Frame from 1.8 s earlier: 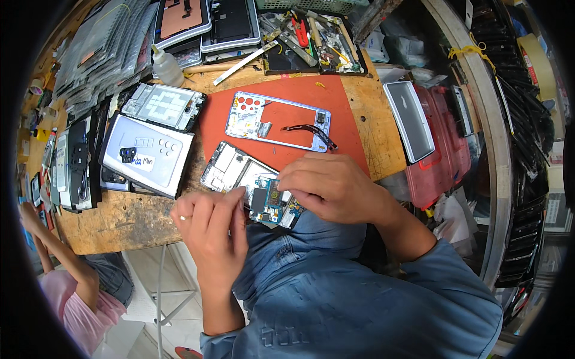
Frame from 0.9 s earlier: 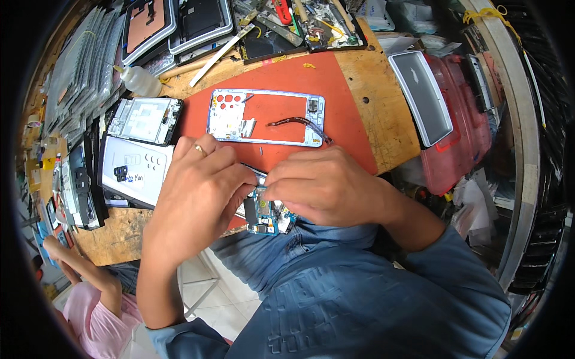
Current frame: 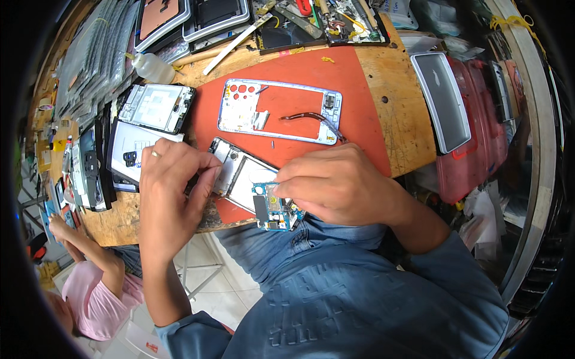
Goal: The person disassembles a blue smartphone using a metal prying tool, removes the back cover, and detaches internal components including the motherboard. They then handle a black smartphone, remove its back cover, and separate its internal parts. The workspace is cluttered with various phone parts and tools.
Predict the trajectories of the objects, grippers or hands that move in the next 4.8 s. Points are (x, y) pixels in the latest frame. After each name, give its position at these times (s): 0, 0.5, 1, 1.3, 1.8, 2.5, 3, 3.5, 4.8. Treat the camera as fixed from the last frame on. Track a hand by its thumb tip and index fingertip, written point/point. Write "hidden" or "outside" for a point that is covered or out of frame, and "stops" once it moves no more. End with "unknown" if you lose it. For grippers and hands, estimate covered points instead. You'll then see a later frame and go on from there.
blue phone motherboard: (272, 206) (275, 205) (277, 204) (276, 204) (277, 204) (277, 203) (279, 203) (220, 142) (232, 165)
left hand: (210, 172)/(209, 166) (216, 189)/(219, 184) (211, 190)/(201, 183) (201, 192)/(200, 190) (224, 203)/(224, 195) (226, 211)/(227, 201) (238, 230)/(239, 221) (233, 232)/(231, 223) (220, 214)/(219, 205)
right hand: (298, 199)/(285, 193) (302, 197)/(287, 190) (302, 194)/(288, 189) (302, 194)/(288, 189) (305, 194)/(289, 188) (304, 193)/(288, 188) (303, 189)/(288, 187) (243, 133)/(236, 128) (228, 142)/(228, 133)

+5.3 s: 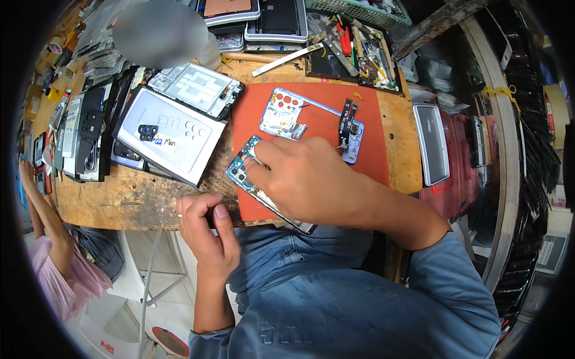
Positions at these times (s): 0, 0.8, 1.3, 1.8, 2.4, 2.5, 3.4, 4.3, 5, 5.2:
open phone body with white battery: (268, 193) (268, 193) (268, 193) (277, 185) (271, 190) (269, 191) (271, 190) (281, 185) stops
small brown flex cable: hidden (263, 207) (259, 210) (261, 180) hidden hidden hidden hidden hidden hidden
left hand: (218, 205)/(214, 194) (248, 214)/(212, 192) (248, 214)/(213, 190) (237, 205)/(212, 164) (235, 204)/(214, 140) (235, 201)/(212, 140) (235, 205)/(216, 141) (222, 201)/(211, 186) (229, 205)/(231, 195) (230, 203)/(231, 194)
right hand: (270, 183)/(264, 169) (270, 200)/(254, 187) (267, 206)/(254, 194) (269, 163)/(257, 152) (260, 192)/(241, 183) (264, 190)/(246, 181) (270, 195)/(239, 161) (319, 138)/(324, 135) (230, 134)/(230, 124) (191, 137)/(189, 131)

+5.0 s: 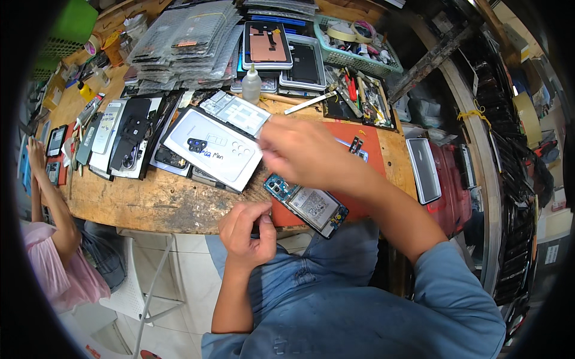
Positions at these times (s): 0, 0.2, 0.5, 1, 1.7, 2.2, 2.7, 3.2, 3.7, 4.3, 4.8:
blue phone motherboard: (280, 186) (280, 186) (280, 186) (280, 186) (280, 186) (279, 177) (280, 179) (282, 182) (284, 184) (294, 182) (294, 182)
open phone body with white battery: (306, 203) (306, 203) (306, 203) (306, 203) (306, 203) (305, 199) (312, 183) (323, 162) (308, 201) (318, 196) (318, 196)
black flex cable: (355, 146) (355, 146) (355, 146) (354, 162) (291, 255) (260, 247) (275, 241) (282, 241) (287, 249) (286, 256) (300, 174)
black phone screen with silver back: (237, 113) (237, 113) (237, 113) (237, 113) (237, 113) (237, 113) (237, 113) (237, 113) (237, 113) (235, 109) (277, 77)
left hand: (262, 215)/(266, 205) (262, 214)/(267, 204) (259, 215)/(263, 205) (256, 213)/(259, 203) (287, 250)/(277, 251) (248, 241)/(246, 237) (255, 235)/(260, 234) (263, 235)/(268, 235) (249, 242)/(270, 242) (255, 238)/(275, 233) (270, 114)/(277, 119)
right hand: (269, 156)/(269, 148) (234, 156)/(232, 151) (328, 112)/(329, 109) (353, 147)/(359, 141) (333, 248)/(341, 234) (330, 231)/(345, 202) (320, 197)/(336, 181) (371, 156)/(360, 157) (350, 217)/(349, 209) (252, 134)/(256, 121) (319, 76)/(310, 77)

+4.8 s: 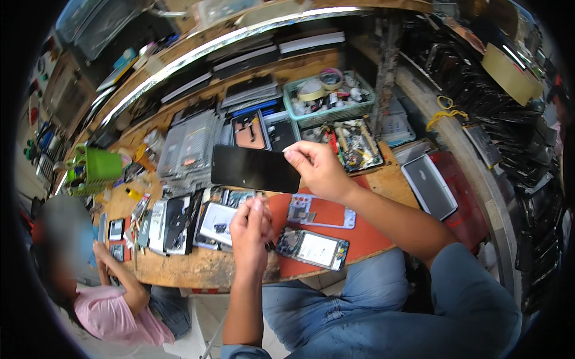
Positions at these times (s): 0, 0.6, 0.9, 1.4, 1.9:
black phone screen with silver back: (256, 169) (292, 152) (296, 150) (289, 163) (282, 161)
left hand: (255, 200)/(265, 200) (276, 166)/(285, 168) (283, 166)/(290, 168) (291, 170)/(295, 168) (285, 166)/(287, 166)
right hand: (284, 156)/(281, 157) (324, 161)/(318, 165) (328, 162)/(322, 163) (313, 195)/(309, 179) (320, 174)/(321, 179)

